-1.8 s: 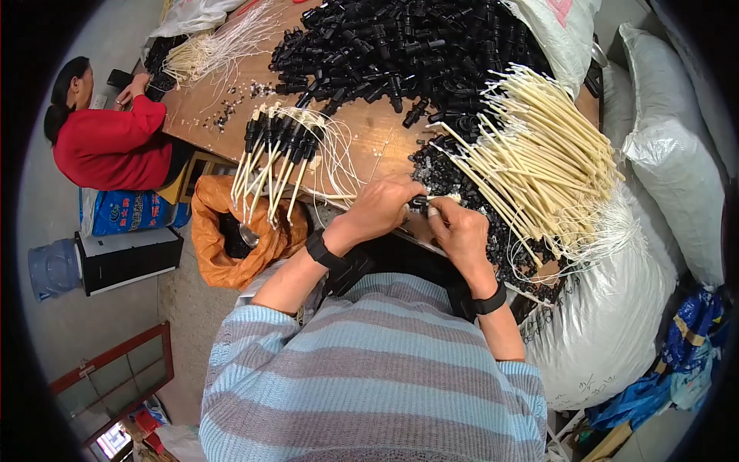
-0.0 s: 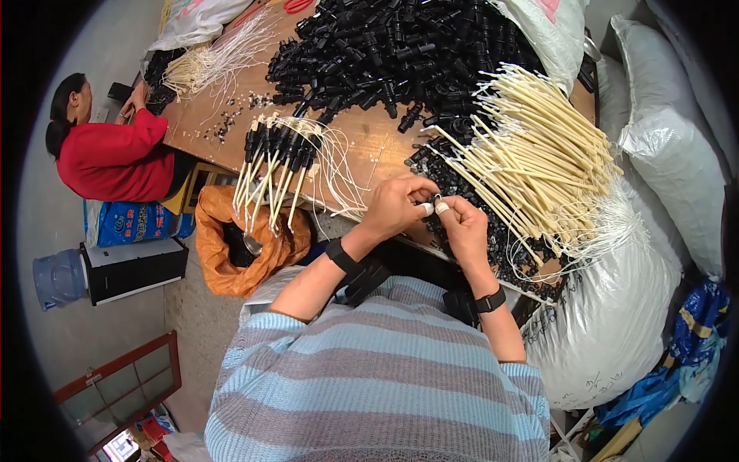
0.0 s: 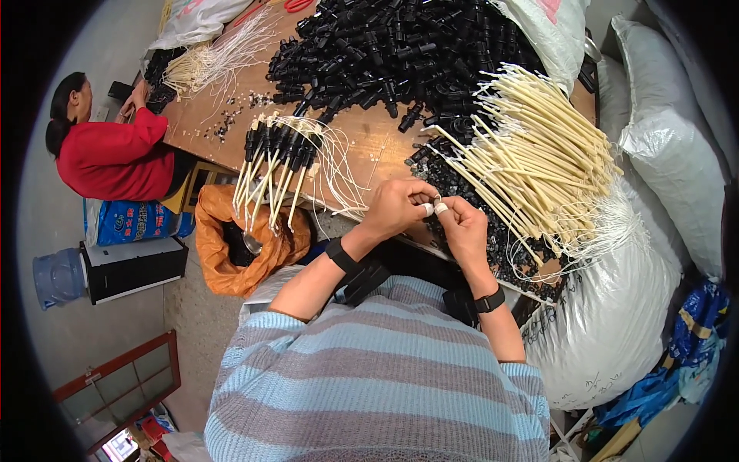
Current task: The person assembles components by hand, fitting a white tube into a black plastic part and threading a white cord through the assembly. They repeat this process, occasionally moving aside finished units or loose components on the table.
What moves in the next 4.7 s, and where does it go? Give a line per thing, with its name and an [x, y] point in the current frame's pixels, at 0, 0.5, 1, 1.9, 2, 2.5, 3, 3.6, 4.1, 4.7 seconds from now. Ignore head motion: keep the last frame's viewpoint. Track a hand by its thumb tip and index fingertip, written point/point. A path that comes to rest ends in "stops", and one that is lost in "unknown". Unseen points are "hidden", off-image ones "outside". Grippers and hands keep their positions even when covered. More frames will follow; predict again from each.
cream tube with black fitting and cord: [430, 206] [432, 207] [418, 191] [420, 191] [417, 190] [423, 206] [421, 213] [436, 224] [434, 216] [435, 207]
left hand: [429, 202]/[429, 196] [427, 212]/[442, 197] [410, 201]/[426, 180] [426, 203]/[432, 193] [422, 203]/[428, 191] [403, 206]/[425, 193] [412, 210]/[426, 204] [393, 171]/[403, 161] [433, 199]/[443, 175] [430, 202]/[443, 186]
right hand: [438, 206]/[435, 206] [465, 202]/[459, 197] [489, 202]/[494, 193] [433, 224]/[437, 214] [434, 222]/[438, 214] [438, 215]/[438, 208] [434, 215]/[432, 206] [450, 215]/[449, 216] [441, 204]/[436, 205] [458, 207]/[455, 201]

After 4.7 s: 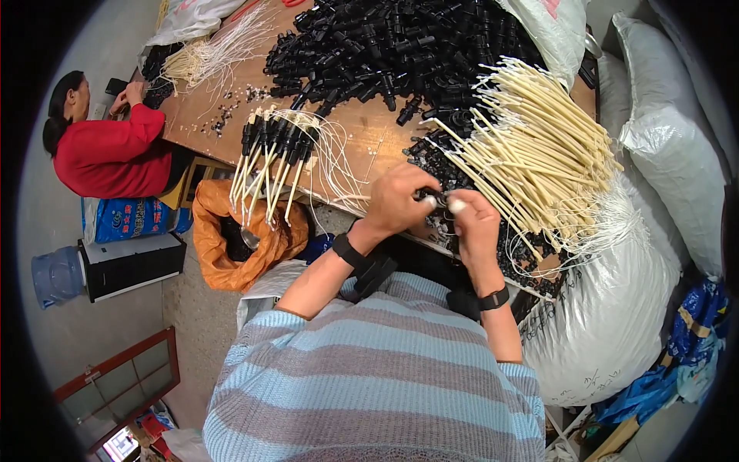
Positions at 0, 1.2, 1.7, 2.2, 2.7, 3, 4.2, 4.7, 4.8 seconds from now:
cream tube with black fitting and cord: [432, 201] [322, 138] hidden hidden hidden hidden hidden hidden hidden
black plastic fitting: hidden hidden [395, 136] [388, 166] [431, 191] [402, 174] [409, 179] [418, 197] [419, 198]
cream tube with white cord: hidden hidden [459, 182] [426, 189] [445, 188] [426, 166] [433, 164] [437, 194] [437, 194]
left hand: [426, 196]/[439, 180] [359, 142]/[364, 116] [388, 137]/[396, 122] [389, 171]/[396, 161] [422, 195]/[434, 177] [402, 184]/[401, 173] [416, 189]/[423, 183] [399, 201]/[422, 186] [401, 201]/[424, 185]
right hand: [455, 201]/[451, 194] [438, 208]/[443, 195] [496, 208]/[500, 204] [460, 218]/[459, 205] [470, 199]/[469, 188] [475, 196]/[465, 200] [431, 214]/[434, 198] [434, 208]/[433, 199] [435, 205]/[434, 195]

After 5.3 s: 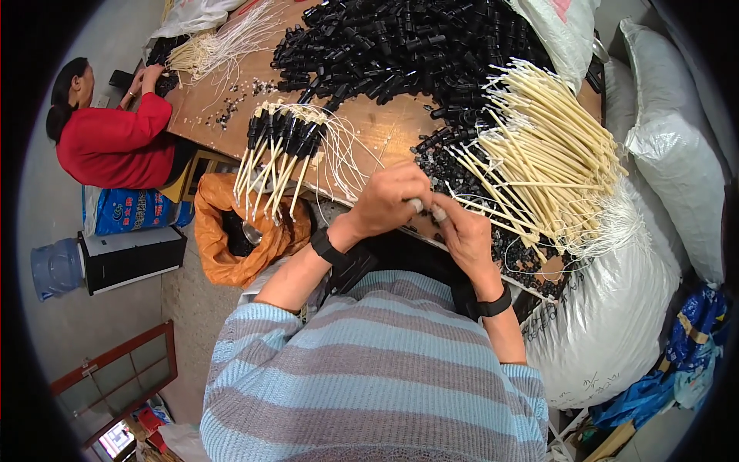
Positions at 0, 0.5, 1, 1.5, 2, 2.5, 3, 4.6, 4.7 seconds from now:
black plastic fitting: [425, 208] [437, 213] [442, 206] [440, 205] [448, 202] [436, 199] [432, 196] hidden hidden
cream tube with white cord: [432, 207] [413, 215] [441, 202] [441, 201] [462, 204] [446, 201] [446, 199] hidden hidden
left hand: [414, 200]/[423, 201] [409, 155]/[425, 132] [444, 194]/[448, 181] [437, 196]/[444, 187] [439, 209]/[457, 192] [431, 205]/[440, 195] [424, 202]/[434, 192] [397, 161]/[408, 149] [397, 163]/[410, 151]
right hand: [438, 209]/[436, 200] [452, 206]/[450, 203] [452, 197]/[447, 201] [449, 200]/[448, 199] [475, 202]/[469, 192] [449, 201]/[452, 200] [450, 214]/[445, 194] [482, 210]/[480, 195] [481, 211]/[479, 196]

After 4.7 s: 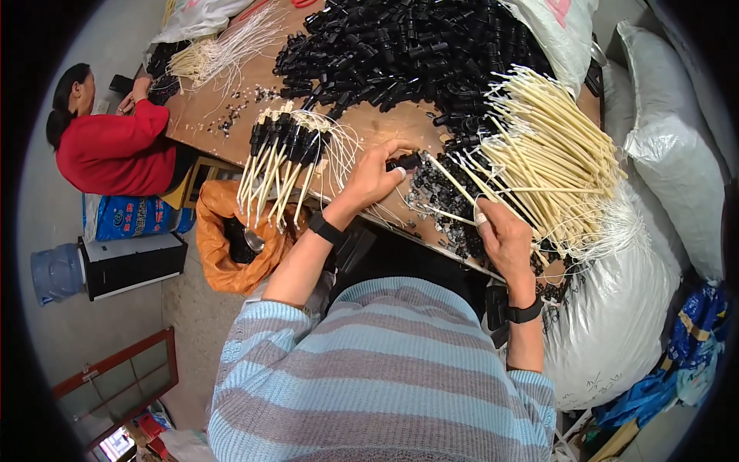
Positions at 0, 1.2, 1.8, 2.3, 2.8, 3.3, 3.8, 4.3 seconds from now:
black plastic fitting: [405, 162] [415, 188] [420, 198] [422, 207] [439, 219] [450, 217] [455, 223] [442, 203]
cream tube with white cord: [453, 181] [445, 172] [446, 196] [433, 212] [416, 221] [417, 216] [394, 199] [447, 203]
left hand: [398, 170]/[411, 158] [422, 199]/[427, 189] [407, 206]/[426, 191] [421, 213]/[436, 201] [411, 159]/[421, 138] [410, 149]/[420, 140] [453, 213]/[469, 208] [431, 198]/[441, 186]
right hand: [483, 216]/[480, 201] [438, 221]/[441, 210] [444, 213]/[443, 205] [436, 218]/[437, 207] [453, 215]/[450, 206] [464, 211]/[458, 209] [457, 206]/[451, 201] [454, 206]/[455, 200]

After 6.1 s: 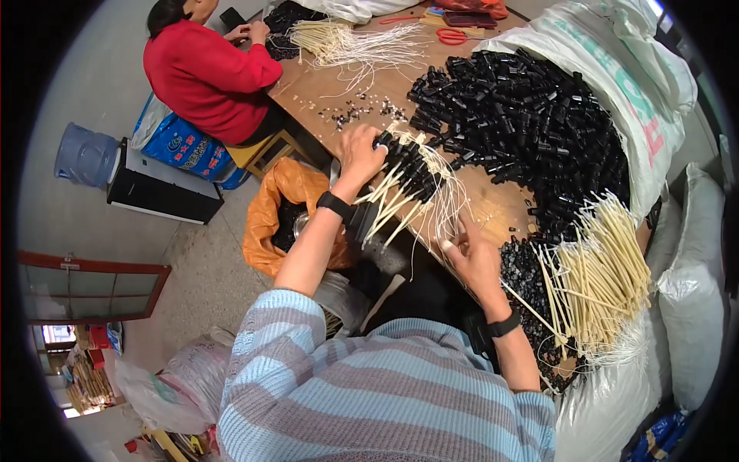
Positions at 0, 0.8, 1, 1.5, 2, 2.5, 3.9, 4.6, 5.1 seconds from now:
bunch of assembled tubes with black fittings: [402, 176] [395, 168] [372, 154] stops
black plastic fitting: hidden hidden hidden hidden hidden hidden [501, 231] [496, 240] [487, 236]
cream tube with white cord: hidden hidden hidden hidden hidden hidden [528, 270] [511, 282] [516, 274]
left hand: [382, 148]/[382, 134] [394, 140]/[407, 117] [438, 149]/[454, 115] [463, 177]/[478, 145] [420, 195]/[436, 182] [454, 212]/[472, 203] [490, 236]/[503, 223] [487, 246]/[498, 244] [477, 239]/[501, 235]
right hand: [449, 243]/[465, 220] [427, 208]/[451, 182] [429, 247]/[448, 213] [465, 284]/[472, 262] [467, 291]/[466, 279] [469, 291]/[469, 282] [537, 308]/[540, 301] [525, 315]/[527, 306] [529, 312]/[533, 304]

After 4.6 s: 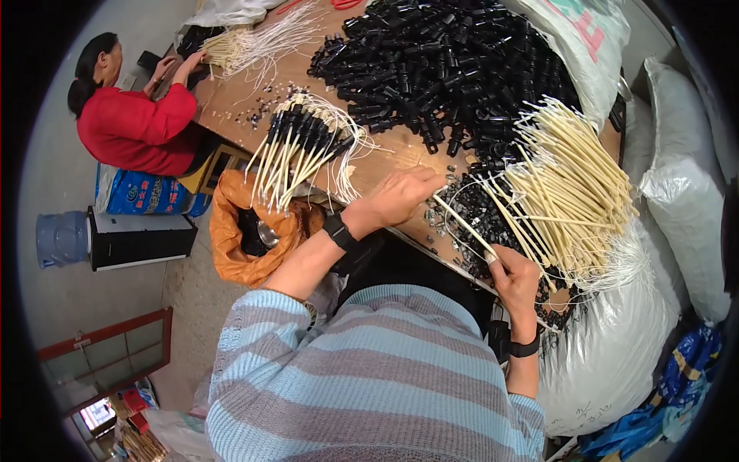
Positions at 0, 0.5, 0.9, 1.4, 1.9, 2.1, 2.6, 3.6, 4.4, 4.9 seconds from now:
black plastic fitting: [432, 185] [422, 184] [459, 236] [450, 213] [443, 205] [444, 207] [446, 215] [450, 230] stops
cream tube with white cord: [464, 224] [466, 215] [479, 242] [467, 208] [463, 194] [460, 206] [461, 214] [453, 228] [455, 226] [458, 224]
left hand: [424, 194]/[435, 188] [412, 189]/[437, 178] [442, 233]/[475, 230] [442, 214]/[451, 197] [443, 216]/[453, 203] [429, 212]/[448, 197] [429, 220]/[450, 207] [444, 228]/[453, 224] [460, 219]/[465, 209] [452, 219]/[458, 213]
right hand: [490, 256]/[490, 246] [494, 253]/[496, 242] [487, 235]/[493, 217] [500, 218]/[498, 221] [459, 232]/[463, 228] [470, 228]/[472, 223] [467, 230]/[472, 232] [458, 235]/[456, 222] [465, 223]/[460, 225] [467, 225]/[466, 226]

